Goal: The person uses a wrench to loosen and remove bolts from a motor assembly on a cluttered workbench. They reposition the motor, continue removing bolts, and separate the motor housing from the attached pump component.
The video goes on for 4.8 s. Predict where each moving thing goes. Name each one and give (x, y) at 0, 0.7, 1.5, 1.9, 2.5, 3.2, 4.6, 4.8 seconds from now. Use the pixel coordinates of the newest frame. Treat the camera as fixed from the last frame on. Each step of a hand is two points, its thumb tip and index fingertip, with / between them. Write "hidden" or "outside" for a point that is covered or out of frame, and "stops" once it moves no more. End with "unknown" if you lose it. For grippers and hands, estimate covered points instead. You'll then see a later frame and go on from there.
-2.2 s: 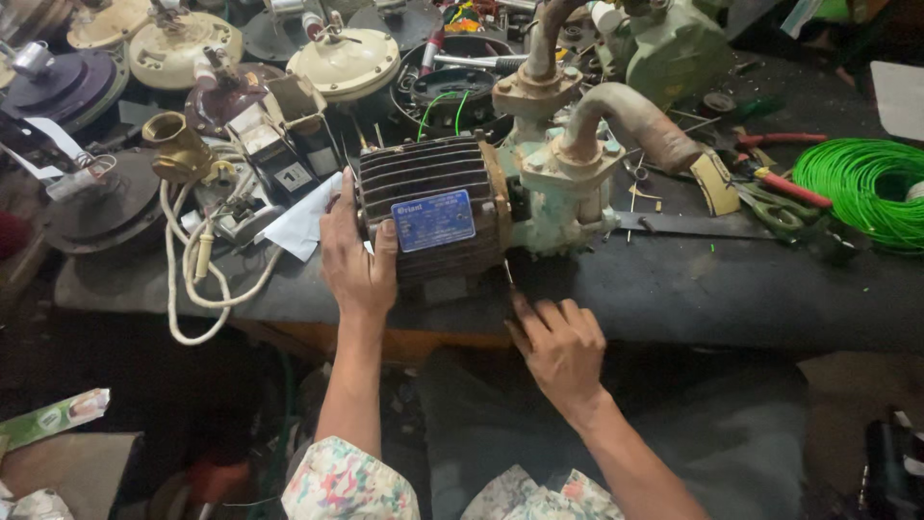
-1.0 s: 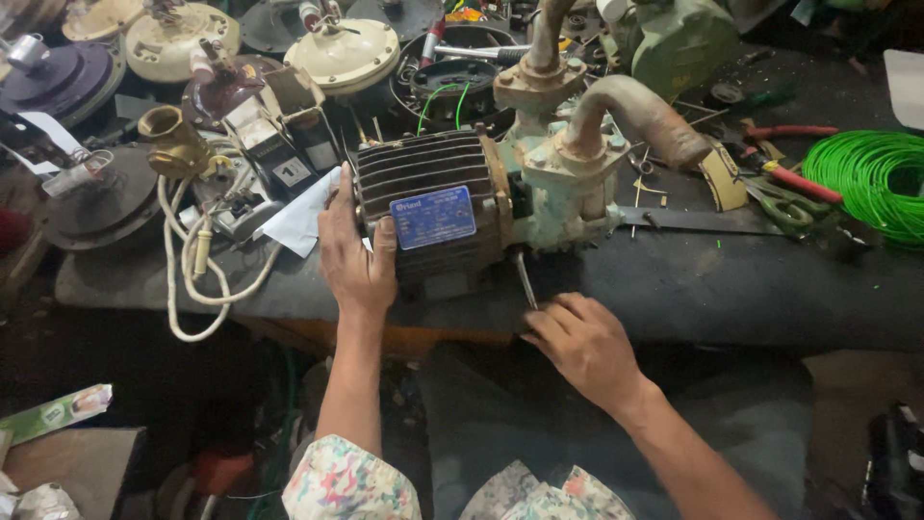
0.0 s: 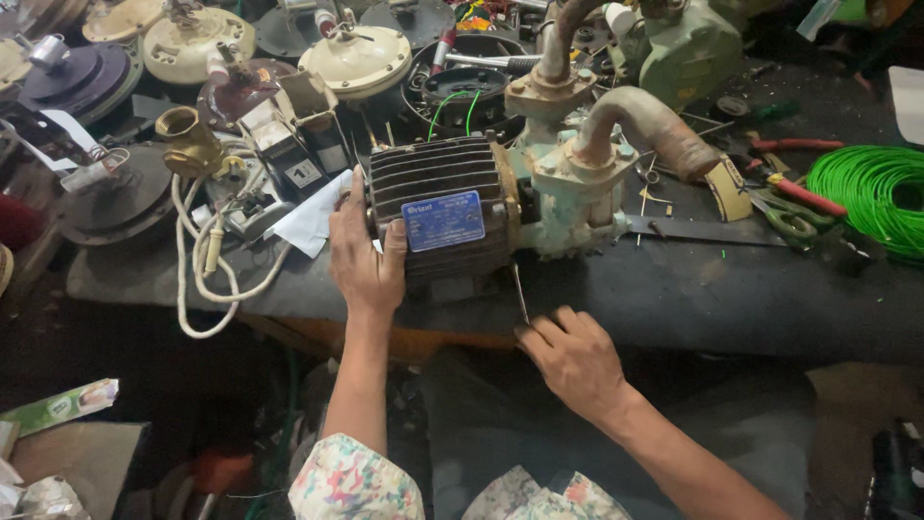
small steel wrench: (523, 303) (518, 286) (536, 301) (524, 301) (544, 299) (527, 303) (513, 301) (518, 302)
right hand: (524, 344)/(525, 331) (515, 317)/(519, 294) (541, 337)/(541, 324) (539, 338)/(530, 330) (548, 335)/(555, 321) (541, 339)/(534, 329) (525, 259)/(522, 267) (526, 260)/(522, 270)

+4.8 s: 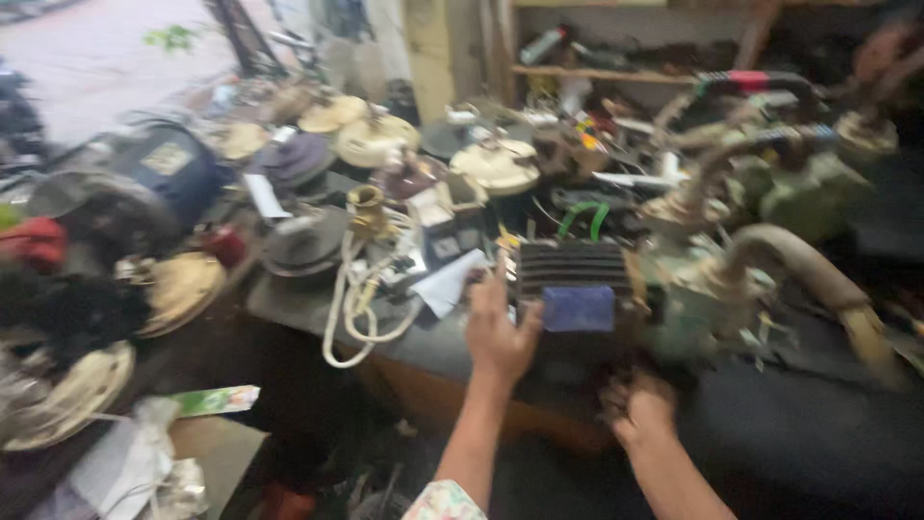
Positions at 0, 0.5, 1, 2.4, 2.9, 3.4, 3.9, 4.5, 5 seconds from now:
electric motor with attached water pump: (632, 300) (629, 302) (657, 307) (668, 293) (672, 284) (677, 268) (679, 258) stops
small steel wrench: (618, 402) (675, 408) (754, 416) hidden hidden hidden (818, 379) (731, 407) (672, 346)
left hand: (546, 300)/(498, 253) (539, 298)/(496, 253) (741, 325)/(709, 218) (754, 303)/(720, 280) (743, 329)/(715, 215) (758, 289)/(742, 196) (761, 244)/(728, 184) stops
right hand: (631, 362)/(627, 371) (678, 378)/(657, 390) (738, 403)/(715, 409) (721, 338)/(734, 281) (693, 362)/(762, 296) (745, 329)/(788, 278) (802, 367)/(791, 389) (726, 405)/(724, 405) (664, 366)/(673, 353)

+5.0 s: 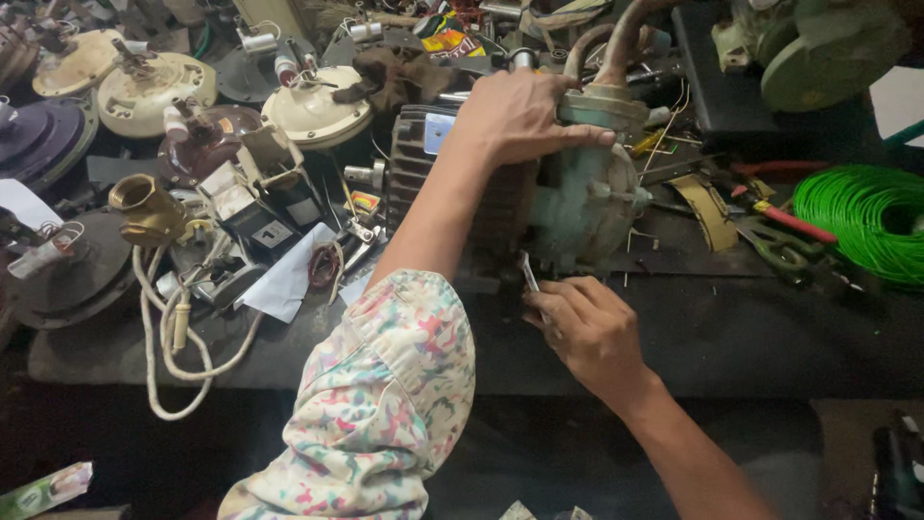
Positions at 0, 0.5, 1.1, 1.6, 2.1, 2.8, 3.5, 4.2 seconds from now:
small steel wrench: (536, 289) (553, 251) (537, 290) (559, 230) (537, 291) (554, 234) hidden hidden
left hand: (608, 148)/(567, 86) (611, 148)/(558, 107) (610, 149)/(568, 88) (608, 150)/(567, 88) (608, 155)/(562, 102) (614, 154)/(568, 100) (599, 149)/(556, 102) (592, 143)/(554, 98)
right hand: (532, 312)/(537, 297) (544, 256)/(544, 250) (528, 307)/(532, 293) (543, 242)/(539, 241) (530, 305)/(532, 291) (546, 244)/(539, 238) (402, 443)/(395, 390) (330, 210)/(347, 207)

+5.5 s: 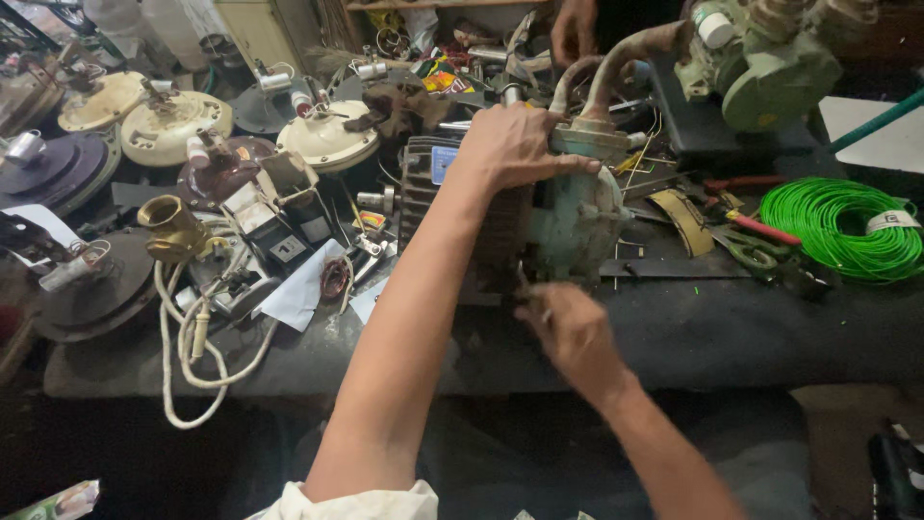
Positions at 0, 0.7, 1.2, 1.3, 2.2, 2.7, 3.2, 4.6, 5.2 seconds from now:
small steel wrench: (534, 293) (532, 296) (552, 239) (562, 251) (540, 288) (546, 303) (537, 292) (566, 285) (531, 302)
right hand: (525, 294)/(534, 284) (527, 320)/(534, 306) (548, 242)/(543, 251) (555, 249)/(551, 252) (530, 292)/(533, 283) (537, 318)/(543, 303) (528, 301)/(530, 290) (546, 277)/(549, 269) (527, 314)/(526, 300)

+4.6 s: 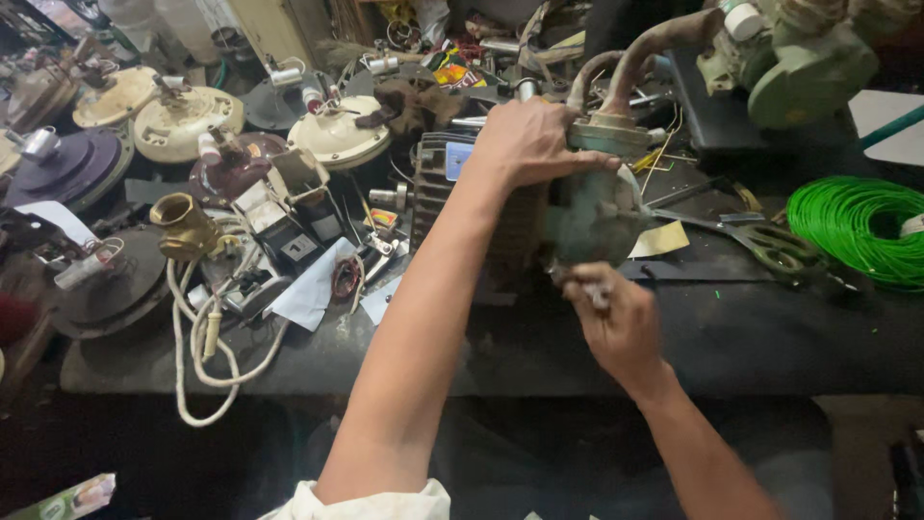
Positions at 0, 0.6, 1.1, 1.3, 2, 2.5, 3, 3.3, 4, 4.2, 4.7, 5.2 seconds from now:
small steel wrench: (582, 286) (546, 303) (588, 261) (556, 303) (597, 255) (554, 308) (550, 302) (560, 269) (548, 302) (553, 303) (588, 299) (555, 307)
left hand: (613, 172)/(556, 139) (614, 172)/(559, 137) (616, 176)/(562, 136) (617, 173)/(561, 135) (617, 172)/(561, 131) (621, 174)/(562, 139) (622, 179)/(571, 117) (622, 181)/(569, 129) (618, 176)/(562, 131) (619, 177)/(563, 132) (617, 173)/(559, 139) (615, 173)/(557, 139)
right hand: (562, 278)/(564, 270) (541, 315)/(541, 301) (572, 253)/(574, 249) (548, 310)/(553, 296) (578, 252)/(582, 246) (546, 318)/(550, 310) (541, 315)/(545, 305) (557, 267)/(554, 268) (541, 320)/(544, 304) (544, 312)/(545, 293) (574, 295)/(577, 282) (543, 319)/(548, 307)

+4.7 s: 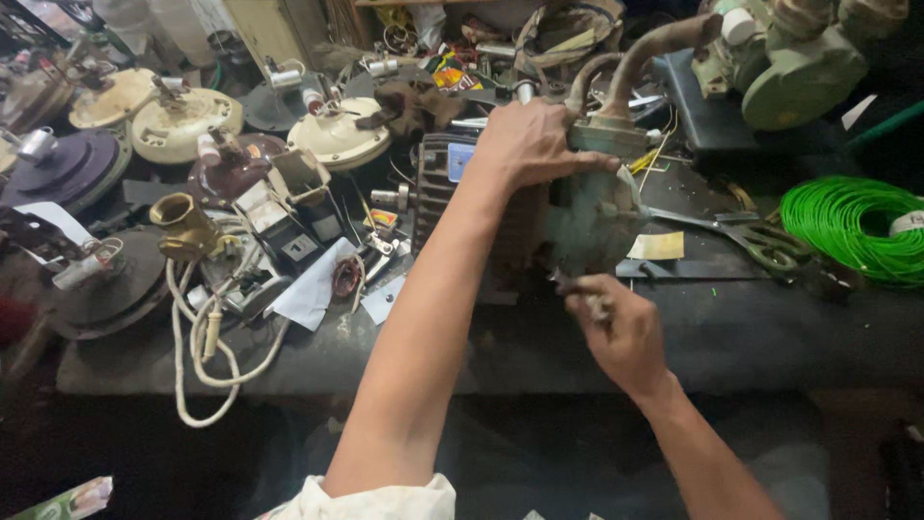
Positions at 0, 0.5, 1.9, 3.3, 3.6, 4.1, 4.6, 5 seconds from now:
small steel wrench: (583, 296) (551, 304) (560, 299) (562, 234) (581, 281) (550, 296) (564, 240) (553, 303)
right hand: (569, 293)/(573, 280) (539, 317)/(544, 304) (549, 306)/(553, 291) (552, 242)/(548, 255) (569, 278)/(573, 266) (537, 309)/(537, 294) (553, 248)/(550, 255) (547, 312)/(551, 299)

